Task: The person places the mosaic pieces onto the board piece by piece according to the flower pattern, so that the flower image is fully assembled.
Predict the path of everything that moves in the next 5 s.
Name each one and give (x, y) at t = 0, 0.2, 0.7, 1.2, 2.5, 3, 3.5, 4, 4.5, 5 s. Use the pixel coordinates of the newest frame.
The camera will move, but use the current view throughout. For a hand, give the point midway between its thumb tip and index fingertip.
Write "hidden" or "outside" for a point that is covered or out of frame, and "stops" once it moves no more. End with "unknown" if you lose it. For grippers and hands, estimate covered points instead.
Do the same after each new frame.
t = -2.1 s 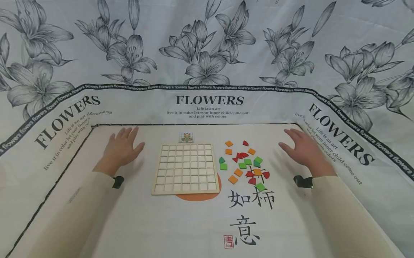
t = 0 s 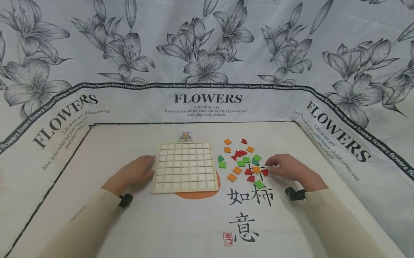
red quarter-circle mosaic piece: (265, 173) (265, 173) (265, 173) (265, 173) (258, 164) (251, 163) (250, 162) (250, 161) (241, 157) (232, 152)
right hand: (273, 168) (272, 170) (270, 173) (269, 172) (263, 168) (259, 165) (255, 163) (255, 163) (247, 160) (237, 153)

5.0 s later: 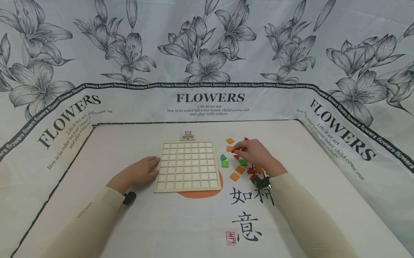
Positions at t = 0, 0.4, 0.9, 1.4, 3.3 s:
red quarter-circle mosaic piece: (234, 151) (225, 147) (218, 146) (211, 146) (195, 149)
right hand: (240, 152) (233, 145) (226, 143) (218, 143) (203, 145)

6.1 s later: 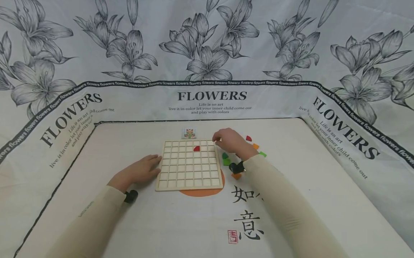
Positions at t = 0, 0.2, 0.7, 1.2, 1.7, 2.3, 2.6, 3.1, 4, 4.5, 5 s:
red quarter-circle mosaic piece: hidden hidden hidden hidden hidden (247, 150) (247, 150) (247, 149) (247, 149) (241, 146) (230, 145)
right hand: (221, 142) (227, 142) (240, 144) (247, 146) (250, 148) (252, 150) (251, 150) (252, 150) (250, 148) (244, 145) (235, 144)

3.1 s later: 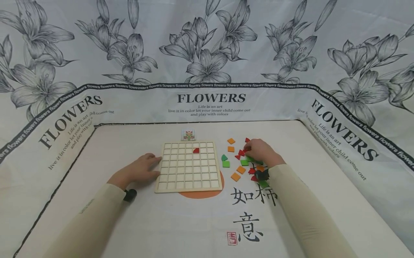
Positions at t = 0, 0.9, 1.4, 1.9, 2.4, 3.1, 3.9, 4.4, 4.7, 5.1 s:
red quarter-circle mosaic piece: (246, 151) (246, 151) (240, 147) (229, 147) (218, 146) (205, 147) (193, 148) (188, 150) (185, 151) (181, 153)
right hand: (251, 151) (250, 150) (243, 147) (234, 146) (224, 144) (211, 145) (200, 146) (194, 147) (191, 148) (187, 149)

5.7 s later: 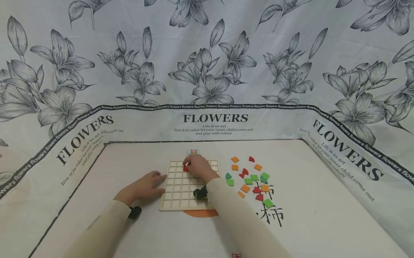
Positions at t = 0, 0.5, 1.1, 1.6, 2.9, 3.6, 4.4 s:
right hand: (191, 165) (191, 165) (191, 168) (193, 167) (230, 161) (241, 168) (246, 176)

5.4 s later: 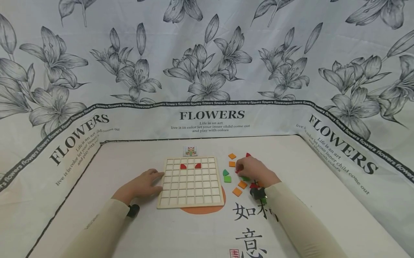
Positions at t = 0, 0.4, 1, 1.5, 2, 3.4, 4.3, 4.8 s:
small red triangular mosaic piece: (238, 172) (237, 171) (230, 168) (221, 168) (213, 168) (197, 167) (191, 167) (191, 167)
right hand: (243, 173) (242, 173) (236, 167) (228, 168) (220, 167) (204, 164) (198, 164) (198, 164)

